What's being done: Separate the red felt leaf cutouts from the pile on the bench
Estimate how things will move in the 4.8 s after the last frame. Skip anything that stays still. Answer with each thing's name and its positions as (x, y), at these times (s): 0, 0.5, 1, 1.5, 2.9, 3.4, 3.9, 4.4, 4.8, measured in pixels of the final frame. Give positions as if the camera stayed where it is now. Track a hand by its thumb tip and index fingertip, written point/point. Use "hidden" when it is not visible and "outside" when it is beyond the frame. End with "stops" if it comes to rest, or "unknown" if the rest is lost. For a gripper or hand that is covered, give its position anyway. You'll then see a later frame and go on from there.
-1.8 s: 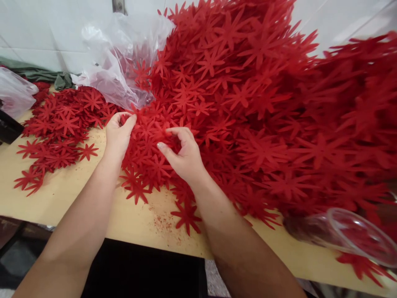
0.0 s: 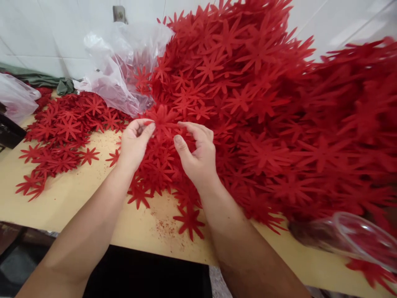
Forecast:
stack of red felt leaf cutouts: (163, 123) (182, 129) (167, 138) (182, 134) (176, 129) (173, 134) (172, 135) (168, 130) (173, 133)
left hand: (154, 124)/(150, 125) (182, 138)/(178, 132) (148, 119)/(149, 124) (185, 138)/(175, 138) (159, 126)/(156, 128) (160, 140)/(163, 130) (169, 131)/(164, 136) (162, 124)/(157, 134) (165, 124)/(155, 137)
right hand: (175, 138)/(178, 130) (181, 132)/(179, 145) (171, 142)/(171, 142) (185, 132)/(194, 152) (186, 131)/(186, 138) (180, 133)/(183, 136) (167, 142)/(169, 145) (178, 134)/(178, 144) (187, 129)/(193, 149)

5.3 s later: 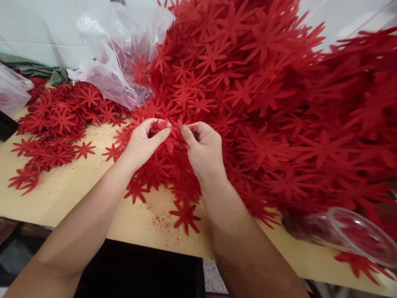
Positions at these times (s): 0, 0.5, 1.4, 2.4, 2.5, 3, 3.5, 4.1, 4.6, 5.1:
stack of red felt leaf cutouts: (175, 128) (171, 127) (175, 125) (183, 131) (183, 131) (173, 129) (176, 129) (178, 128) (170, 127) (177, 126)
left hand: (174, 129)/(167, 128) (170, 127)/(167, 130) (172, 135)/(172, 135) (187, 141)/(177, 147) (190, 140)/(176, 147) (173, 129)/(168, 127) (174, 126)/(164, 132) (176, 124)/(162, 132) (168, 123)/(164, 123) (178, 129)/(173, 129)
right hand: (180, 124)/(183, 135) (169, 131)/(174, 126) (175, 128)/(178, 129) (186, 120)/(189, 139) (186, 119)/(192, 141) (181, 124)/(178, 132) (198, 120)/(201, 122) (186, 124)/(188, 130) (180, 126)/(176, 120) (180, 124)/(181, 136)

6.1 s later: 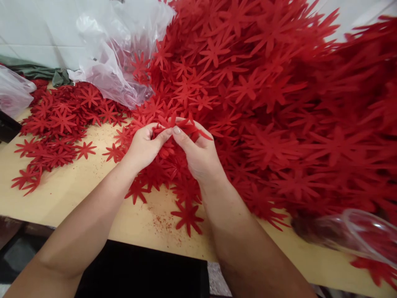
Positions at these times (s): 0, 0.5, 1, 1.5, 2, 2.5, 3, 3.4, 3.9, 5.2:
stack of red felt leaf cutouts: (174, 127) (176, 129) (179, 130) (166, 124) (169, 129) (157, 124) (162, 121) (158, 119) (173, 121) hidden
left hand: (176, 128)/(168, 135) (178, 128)/(168, 137) (178, 133)/(173, 136) (169, 125)/(163, 130) (175, 124)/(158, 139) (162, 113)/(152, 129) (166, 122)/(158, 128) (158, 115)/(154, 129) (172, 128)/(166, 130) (147, 113)/(149, 111)
right hand: (173, 130)/(175, 122) (182, 123)/(182, 126) (196, 117)/(193, 124) (175, 129)/(180, 109) (174, 128)/(174, 130) (210, 114)/(208, 117) (170, 131)/(172, 121) (151, 146)/(159, 124) (178, 124)/(179, 130) (165, 136)/(174, 111)

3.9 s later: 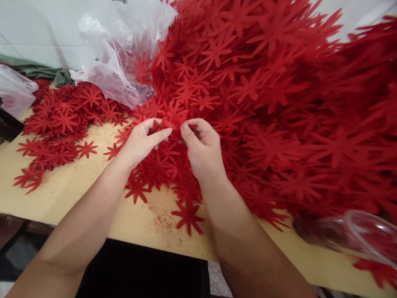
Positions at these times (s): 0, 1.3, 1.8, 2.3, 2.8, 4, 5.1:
stack of red felt leaf cutouts: hidden (143, 120) (167, 128) (182, 126) (156, 120) (174, 127) (172, 129)
left hand: (173, 128)/(168, 130) (148, 112)/(151, 111) (172, 120)/(161, 132) (182, 134)/(178, 131) (162, 116)/(159, 129) (169, 122)/(164, 121) (168, 120)/(160, 136)
right hand: (179, 124)/(180, 129) (166, 136)/(176, 110) (169, 131)/(170, 121) (197, 118)/(191, 120) (197, 120)/(198, 124) (178, 131)/(178, 130) (169, 133)/(177, 131)

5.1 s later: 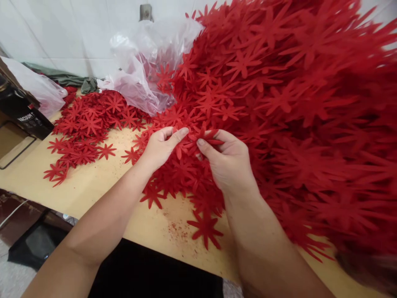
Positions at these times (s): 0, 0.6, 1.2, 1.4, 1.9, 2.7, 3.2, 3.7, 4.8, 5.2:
stack of red felt leaf cutouts: (195, 137) (206, 136) (182, 128) (182, 124) (192, 139) (202, 133) (208, 139) (195, 134) (203, 131) (208, 130)
left hand: (192, 127)/(181, 142) (161, 121)/(159, 116) (173, 120)/(174, 126) (179, 122)/(172, 134) (189, 133)/(173, 146) (195, 141)/(193, 142) (202, 145)/(195, 146) (187, 131)/(183, 139) (186, 133)/(180, 138) (179, 126)/(172, 119)
right hand: (192, 140)/(199, 139) (201, 133)/(206, 137) (197, 137)/(194, 133) (194, 139)/(197, 126) (183, 145)/(186, 141) (197, 136)/(202, 133) (230, 125)/(230, 132) (229, 122)/(220, 142) (220, 128)/(217, 134) (207, 131)/(208, 146)

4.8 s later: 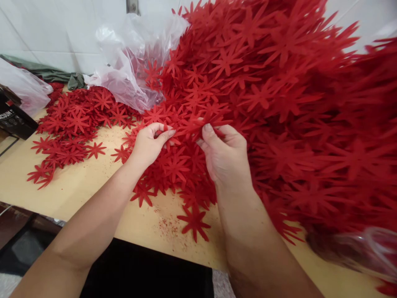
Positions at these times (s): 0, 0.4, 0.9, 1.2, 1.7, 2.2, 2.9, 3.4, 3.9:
stack of red felt leaf cutouts: (189, 128) (194, 127) (169, 126) (173, 127) (188, 130) (186, 129) (189, 128) (169, 122) hidden
left hand: (174, 131)/(169, 135) (166, 123)/(160, 116) (165, 119)/(162, 126) (169, 124)/(163, 133) (185, 132)/(179, 140) (173, 128)/(167, 138) (180, 130)/(174, 129) (176, 125)/(166, 139) unknown
right hand: (205, 124)/(202, 130) (193, 128)/(194, 142) (180, 139)/(181, 139) (176, 139)/(183, 125) (186, 132)/(187, 135) (204, 125)/(207, 122) (196, 127)/(199, 131) (215, 120)/(215, 141) (200, 130)/(205, 129)

